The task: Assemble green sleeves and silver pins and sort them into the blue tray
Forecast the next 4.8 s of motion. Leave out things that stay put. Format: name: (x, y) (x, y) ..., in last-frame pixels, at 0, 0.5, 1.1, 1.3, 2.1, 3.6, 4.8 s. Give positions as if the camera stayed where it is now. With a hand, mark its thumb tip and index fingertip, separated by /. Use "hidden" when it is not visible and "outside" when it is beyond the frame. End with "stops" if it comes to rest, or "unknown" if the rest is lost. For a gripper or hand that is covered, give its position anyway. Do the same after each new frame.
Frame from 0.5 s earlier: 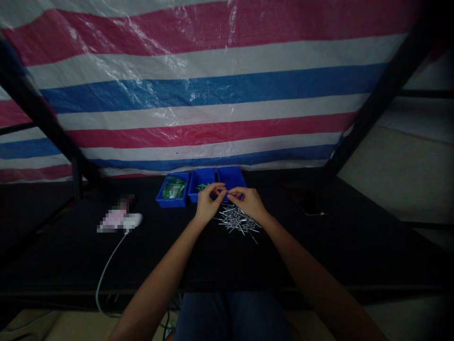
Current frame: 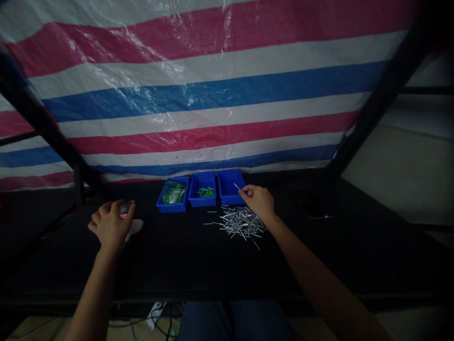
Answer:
left hand: (134, 206)/(124, 202) (137, 206)/(128, 203) (223, 185)/(224, 180) (223, 187)/(225, 184) (226, 190)/(227, 192) (227, 193)/(228, 190) (232, 194)/(231, 192)
right hand: (240, 191)/(241, 193) (232, 198)/(231, 196) (220, 222)/(219, 220) (222, 222)/(220, 221) (234, 193)/(233, 190) (230, 199)/(228, 197) (231, 197)/(233, 197)

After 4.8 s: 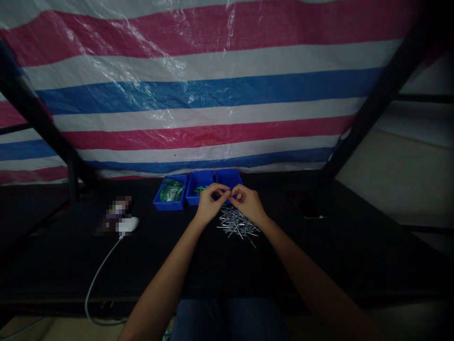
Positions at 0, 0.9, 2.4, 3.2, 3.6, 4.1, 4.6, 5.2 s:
silver pin: hidden hidden hidden hidden (222, 206) (228, 196) (228, 198) (229, 199)
left hand: (230, 193)/(230, 191) (225, 190)/(226, 189) (109, 232)/(94, 235) (124, 220)/(117, 214) (218, 195)/(219, 191) (227, 202)/(229, 200) (230, 204)/(230, 206) (230, 205)/(228, 208)
right hand: (229, 196)/(231, 197) (236, 188)/(236, 186) (224, 219)/(223, 214) (225, 218)/(225, 217) (224, 208)/(223, 209) (230, 198)/(228, 196) (230, 200)/(228, 187) (229, 198)/(228, 199)

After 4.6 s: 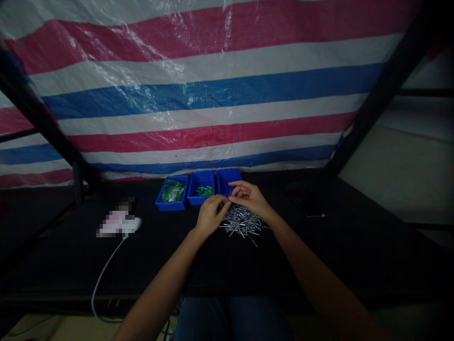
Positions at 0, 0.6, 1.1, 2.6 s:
right hand: (230, 199)/(228, 187) (229, 198)/(229, 199) (233, 198)/(233, 200) (231, 195)/(229, 193)

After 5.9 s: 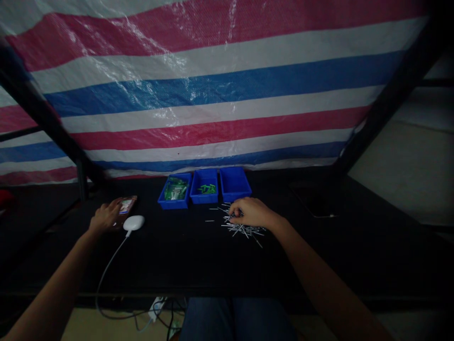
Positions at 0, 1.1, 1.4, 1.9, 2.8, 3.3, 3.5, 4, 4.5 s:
left hand: (123, 222)/(125, 207) (226, 204)/(228, 199) (226, 204)/(227, 201) (223, 202)/(222, 198) (225, 203)/(225, 202) (230, 208)/(228, 204) (231, 209)/(226, 205) (230, 208)/(224, 205) (222, 207)/(220, 203)
right hand: (233, 221)/(231, 217) (235, 191)/(236, 192) (231, 196)/(231, 194) (228, 202)/(228, 202) (223, 208)/(225, 207) (231, 200)/(229, 197) (230, 199)/(228, 194) (230, 197)/(228, 191) (236, 189)/(235, 188)

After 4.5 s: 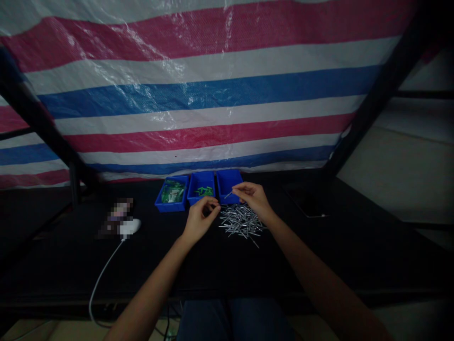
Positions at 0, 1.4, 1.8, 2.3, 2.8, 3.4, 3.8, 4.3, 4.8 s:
silver pin: hidden hidden hidden hidden hidden (221, 204) (228, 192) (227, 197) (229, 196)
left hand: (219, 208)/(218, 205) (119, 223)/(116, 217) (117, 211)/(117, 209) (116, 211)/(115, 208) (116, 213)/(116, 213) (193, 198)/(194, 196) (226, 194)/(226, 193) (226, 198)/(228, 197) (230, 201)/(229, 196)
right hand: (233, 191)/(232, 190) (230, 217)/(228, 213) (229, 221)/(228, 217) (229, 222)/(228, 217) (230, 220)/(230, 218) (226, 206)/(227, 208) (232, 195)/(231, 196) (225, 200)/(224, 203) (230, 197)/(226, 190)

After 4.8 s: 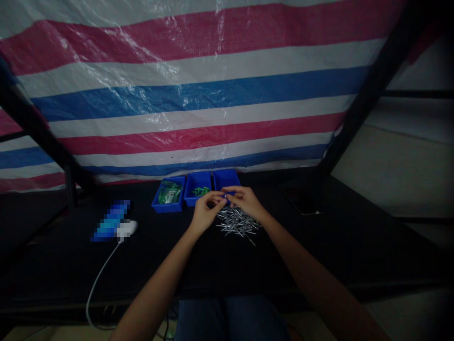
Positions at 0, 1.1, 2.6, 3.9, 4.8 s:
silver pin: (225, 196) (220, 196) (232, 184) hidden hidden
left hand: (226, 201)/(225, 196) (221, 200)/(216, 197) (164, 229)/(159, 222) (123, 246)/(107, 235) unknown
right hand: (226, 197)/(222, 190) (229, 197)/(224, 192) (235, 189)/(234, 191) (225, 222)/(225, 216) (226, 220)/(225, 216)

